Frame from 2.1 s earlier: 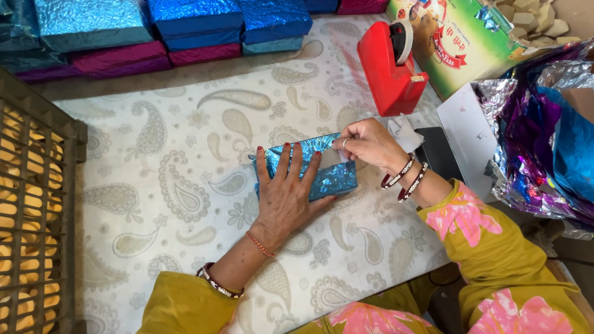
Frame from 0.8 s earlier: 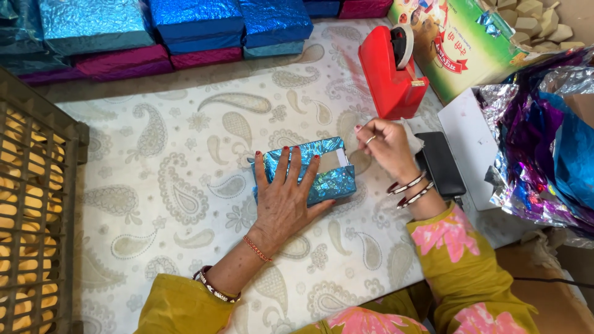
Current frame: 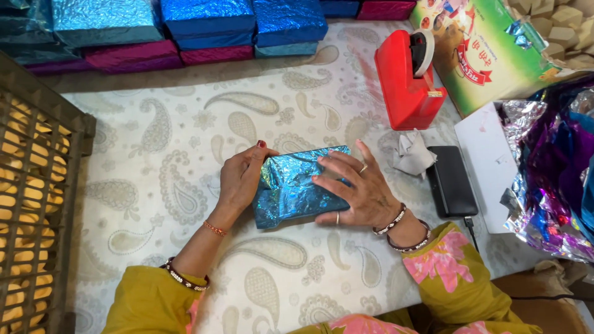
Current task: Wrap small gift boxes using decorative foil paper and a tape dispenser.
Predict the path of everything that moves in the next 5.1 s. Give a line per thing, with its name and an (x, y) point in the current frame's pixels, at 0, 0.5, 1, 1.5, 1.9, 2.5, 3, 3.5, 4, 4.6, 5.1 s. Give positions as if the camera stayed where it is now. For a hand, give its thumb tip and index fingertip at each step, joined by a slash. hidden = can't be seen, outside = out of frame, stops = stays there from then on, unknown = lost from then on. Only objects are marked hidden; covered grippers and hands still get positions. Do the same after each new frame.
small box wrapped in blue foil: (302, 186) (313, 151) (324, 148) (334, 156) (332, 149) (335, 156) (332, 154) (329, 153) (324, 154) (332, 159) (342, 164)
left hand: (262, 144)/(274, 154) (272, 149)/(275, 154) (285, 166)/(291, 155) (304, 183)/(303, 158) (299, 176)/(288, 146) (307, 185)/(286, 138) (310, 181)/(304, 161) (305, 162)/(301, 151) (308, 163)/(287, 137) (309, 165)/(291, 136) (330, 175)/(334, 117)
right hand: (316, 222)/(314, 180) (358, 149)/(368, 140) (362, 148)/(355, 146) (406, 161)/(373, 166) (364, 174)/(362, 157) (357, 175)/(368, 141) (355, 172)/(370, 145) (358, 173)/(367, 141) (362, 167)/(367, 150) (364, 172)/(369, 135) (363, 181)/(367, 143)

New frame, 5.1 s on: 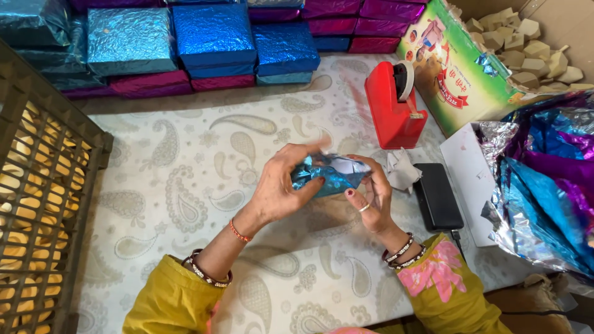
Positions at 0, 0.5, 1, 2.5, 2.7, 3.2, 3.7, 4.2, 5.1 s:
small box wrapped in blue foil: (329, 174) (318, 187) (313, 189) (320, 173) (317, 172) (339, 175) (347, 173) (345, 171) (340, 172)
left hand: (317, 183)/(320, 131) (327, 225)/(328, 219) (329, 228)/(309, 200) (301, 200)/(282, 165) (300, 200)/(287, 167) (319, 214)/(302, 163) (323, 198)/(313, 140) (317, 183)/(303, 159) (320, 188)/(316, 169)
right hand: (349, 191)/(354, 157) (346, 217)/(360, 183) (341, 225)/(354, 184) (350, 184)/(370, 173) (347, 187)/(349, 176) (377, 197)/(360, 155) (391, 160)/(371, 144) (396, 159)/(392, 159) (391, 168)/(378, 164)

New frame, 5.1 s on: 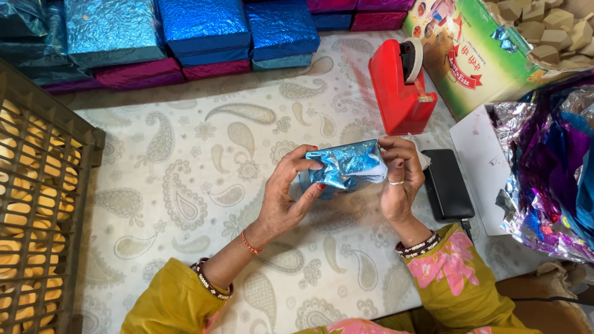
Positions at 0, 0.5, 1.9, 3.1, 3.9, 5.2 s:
small box wrapped in blue foil: (343, 168) (340, 170) (340, 172) (343, 192) (342, 201) (340, 203)
left hand: (322, 185)/(318, 165) (324, 185)/(320, 169) (326, 177)/(314, 160) (328, 211)/(318, 165) (325, 214)/(321, 182) (324, 215)/(321, 181)
right hand: (398, 163)/(384, 157) (398, 172)/(381, 159) (362, 174)/(368, 160) (379, 209)/(381, 207) (365, 220)/(358, 203) (362, 203)/(363, 198)

